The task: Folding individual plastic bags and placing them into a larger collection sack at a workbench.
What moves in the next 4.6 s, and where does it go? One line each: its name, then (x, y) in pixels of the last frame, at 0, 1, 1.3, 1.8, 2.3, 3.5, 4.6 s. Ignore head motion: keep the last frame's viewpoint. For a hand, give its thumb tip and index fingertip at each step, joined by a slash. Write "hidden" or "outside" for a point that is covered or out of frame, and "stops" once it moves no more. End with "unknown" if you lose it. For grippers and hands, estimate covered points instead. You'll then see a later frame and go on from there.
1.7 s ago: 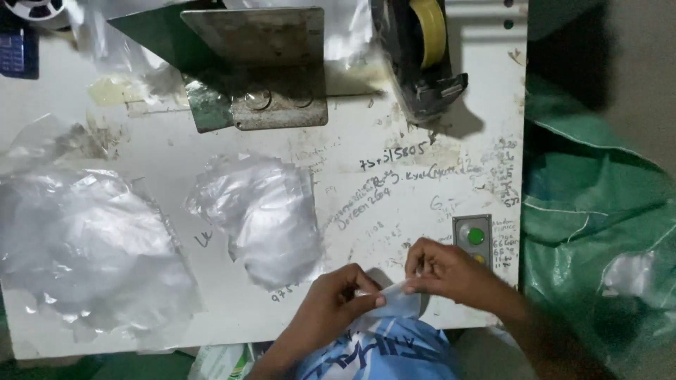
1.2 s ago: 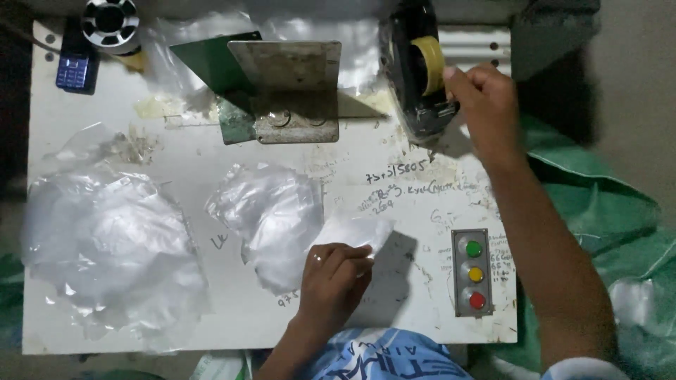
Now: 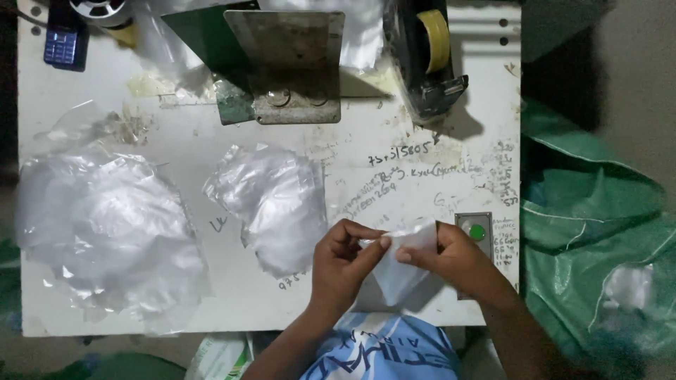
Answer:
folded packet of clear plastic bags: (402, 260) (415, 191) stops
stack of small clear plastic bags: (272, 209) (313, 234) (353, 350) (358, 281) (386, 252) (358, 258) (354, 272)
single clear plastic wrapper bag: hidden hidden hidden hidden hidden (164, 288) (198, 267)
left hand: (388, 242)/(377, 238) (301, 256)/(290, 246) (334, 354)/(347, 331) (326, 284)/(316, 265) (260, 283)/(258, 277) (207, 290)/(190, 295) (183, 272)/(192, 278)
right hand: (403, 254)/(407, 235) (342, 280)/(374, 191) (379, 330)/(366, 329) (371, 286)/(367, 275) (376, 296)/(365, 279) (346, 268)/(348, 243) (350, 278)/(350, 265)

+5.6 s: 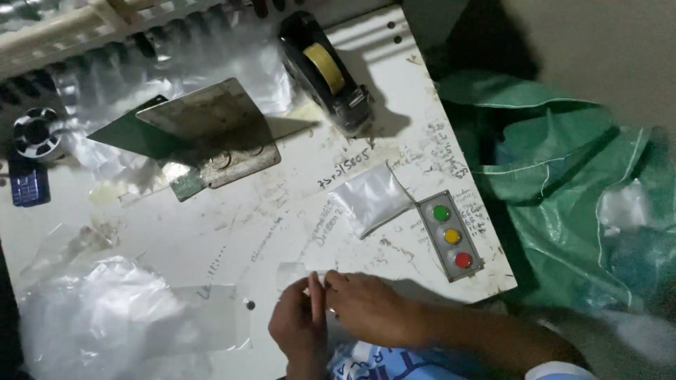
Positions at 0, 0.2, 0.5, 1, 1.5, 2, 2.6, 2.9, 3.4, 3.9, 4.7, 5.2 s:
stack of small clear plastic bags: (343, 325) (342, 316) (319, 301) (312, 289) (323, 256) (317, 276) (334, 309) (318, 298) (330, 303) (335, 307) (315, 264) (360, 254)
single clear plastic wrapper bag: (299, 280) (288, 277) (296, 280) (305, 288) (319, 257) (313, 277) (330, 308) (313, 297) (325, 302) (330, 307) (310, 267) (355, 256)
left hand: (315, 280)/(314, 284) (331, 285)/(323, 284) (298, 280)/(303, 283) (341, 294)/(340, 288) (318, 273)/(302, 245) (303, 268)/(285, 249) (318, 300)/(306, 286) (301, 292)/(297, 289) (309, 291)/(304, 287) (310, 300)/(301, 303) (328, 279)/(324, 292) (323, 234)/(321, 238)
right hand: (341, 312)/(323, 297) (328, 285)/(324, 268) (334, 302)/(313, 281) (348, 300)/(352, 301) (321, 257)/(344, 254) (316, 272)/(306, 239) (339, 294)/(319, 251) (333, 313)/(316, 278) (324, 287)/(326, 278) (329, 264)/(327, 254) (375, 173)/(377, 183) (345, 227)/(354, 203)

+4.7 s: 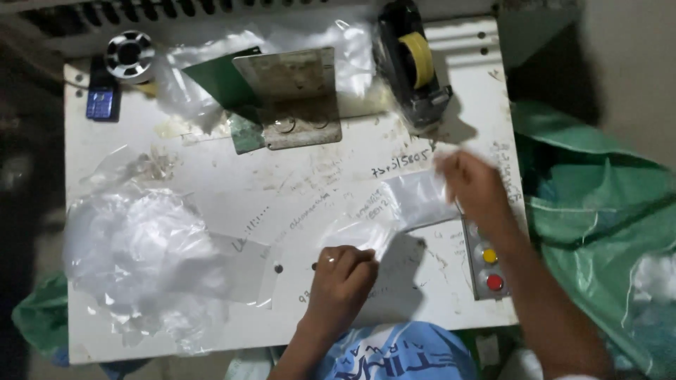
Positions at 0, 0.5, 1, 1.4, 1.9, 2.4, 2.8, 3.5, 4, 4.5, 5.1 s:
stack of small clear plastic bags: (359, 241) (404, 241) (411, 197) stops
stack of small clear plastic bags: (349, 58) (349, 58) (330, 44) (351, 59) (409, 183) (387, 265) (365, 315) (358, 318) (330, 288) (364, 269) (367, 265)
stack of small clear plastic bags: (188, 84) (188, 84) (179, 75) (103, 60) (291, 197) (285, 202) stops
single clear plastic wrapper bag: (359, 241) (404, 242) hidden hidden hidden hidden hidden hidden hidden hidden hidden
left hand: (373, 256)/(368, 268) (380, 213)/(374, 217) (180, 79)/(176, 91) (153, 80)/(103, 79) (280, 211)/(253, 178) (380, 249)/(372, 256) (353, 346)/(354, 326) (354, 328)/(344, 317) (328, 284)/(337, 304) (240, 281)/(235, 284) (215, 288)/(220, 294)
right hand: (439, 169)/(437, 178) (403, 212)/(412, 192) (329, 52)/(337, 58) (366, 95)/(376, 71) (416, 202)/(433, 182) (424, 239)/(408, 216) (389, 328)/(375, 281) (391, 340)/(356, 300) (345, 307)/(347, 263) (358, 272)/(361, 258) (360, 269)/(366, 252)

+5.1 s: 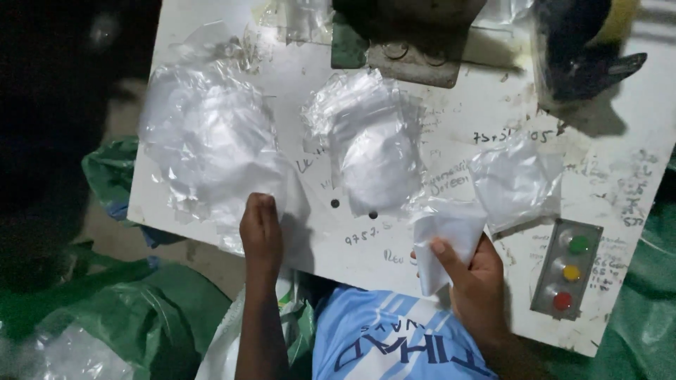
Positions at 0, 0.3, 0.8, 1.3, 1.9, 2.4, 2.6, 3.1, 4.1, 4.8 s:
stack of small clear plastic bags: (446, 237) (448, 240) (427, 251) (429, 282) (444, 228) (441, 228) (435, 258) (438, 268) (420, 272) (422, 270)
single clear plastic wrapper bag: (269, 185) (283, 200) (402, 232) (414, 239) (455, 229) (449, 228) (444, 259) (445, 267) (423, 269) (425, 267)
left hand: (274, 201)/(273, 208) (288, 216)/(282, 221) (383, 223)/(388, 237) (430, 250)/(422, 241) (444, 260)/(448, 246) (447, 274)/(454, 232) (439, 238)/(448, 217) (434, 251)/(441, 250) (416, 258)/(418, 237) (414, 242)/(407, 240)
right hand: (435, 239)/(441, 224) (436, 242)/(444, 230) (431, 258)/(432, 241) (446, 254)/(448, 225) (488, 251)/(494, 236) (456, 247)/(466, 229) (459, 235)/(455, 224) (443, 295)/(476, 252) (430, 272)/(443, 234) (437, 254)/(437, 247)

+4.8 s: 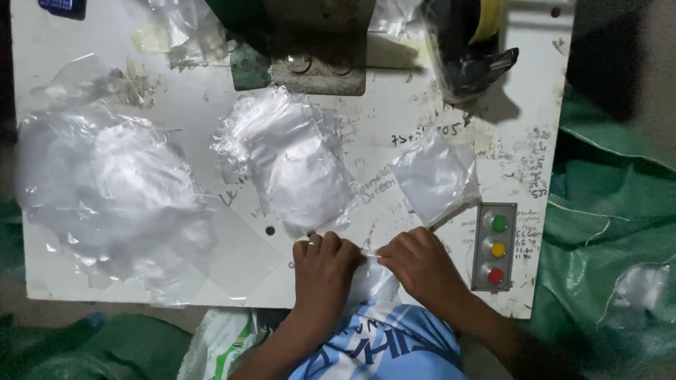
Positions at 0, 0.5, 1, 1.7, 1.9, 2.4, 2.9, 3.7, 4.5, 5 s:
stack of small clear plastic bags: (372, 279) (361, 262) (373, 256) (386, 246) (412, 254) (434, 186) (439, 185) stops
stack of small clear plastic bags: (285, 158) (285, 158) (285, 158) (285, 158) (285, 158) (285, 158) (306, 155) (347, 286) (375, 254) (330, 269)
single clear plastic wrapper bag: (372, 279) (363, 268) (375, 262) (388, 250) (414, 259) (435, 192) hidden hidden hidden hidden
single clear plastic wrapper bag: hidden hidden hidden hidden hidden hidden hidden hidden (222, 265) (297, 270)
left hand: (357, 255)/(349, 256) (361, 294)/(356, 293) (390, 288)/(383, 292) (413, 296)/(416, 289) (414, 279)/(412, 277) (287, 214)/(280, 217) (291, 159)/(268, 168) (330, 293)/(307, 293) (246, 285)/(240, 287) (284, 259)/(299, 262)
right hand: (381, 262)/(380, 255) (507, 37)/(502, 55) (508, 95)/(512, 107) (426, 260)/(440, 287) (428, 259)/(442, 262) (426, 221)/(439, 203) (331, 238)/(345, 190) (363, 301)/(362, 283) (356, 266)/(365, 241) (323, 281)/(328, 273)

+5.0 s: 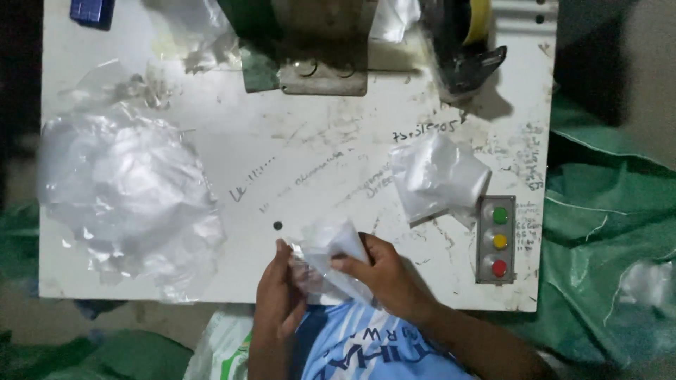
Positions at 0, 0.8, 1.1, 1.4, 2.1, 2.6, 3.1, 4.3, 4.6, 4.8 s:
stack of small clear plastic bags: (338, 256) (339, 267) (351, 211) (336, 217) (315, 223) (329, 264) (327, 263) (355, 229) (370, 216) (405, 248)
single clear plastic wrapper bag: (306, 259) (315, 236) (354, 211) (339, 218) (320, 224) (333, 268) (331, 268) (352, 228) (365, 218) (399, 250)
left hand: (293, 248)/(307, 252) (335, 250)/(335, 250) (345, 248)/(336, 239) (348, 242)/(341, 208) (312, 218)/(302, 197) (322, 253)/(314, 242) (310, 242)/(303, 244) (366, 253)/(360, 256) (378, 251)/(377, 241) (388, 248)/(383, 245)
right hand: (333, 265)/(336, 259) (346, 270)/(338, 266) (384, 212)/(381, 196) (351, 223)/(358, 207) (328, 268)/(319, 234) (343, 253)/(339, 243) (337, 244)/(341, 242) (491, 106)/(487, 115) (392, 238)/(401, 260) (395, 237)/(407, 221)

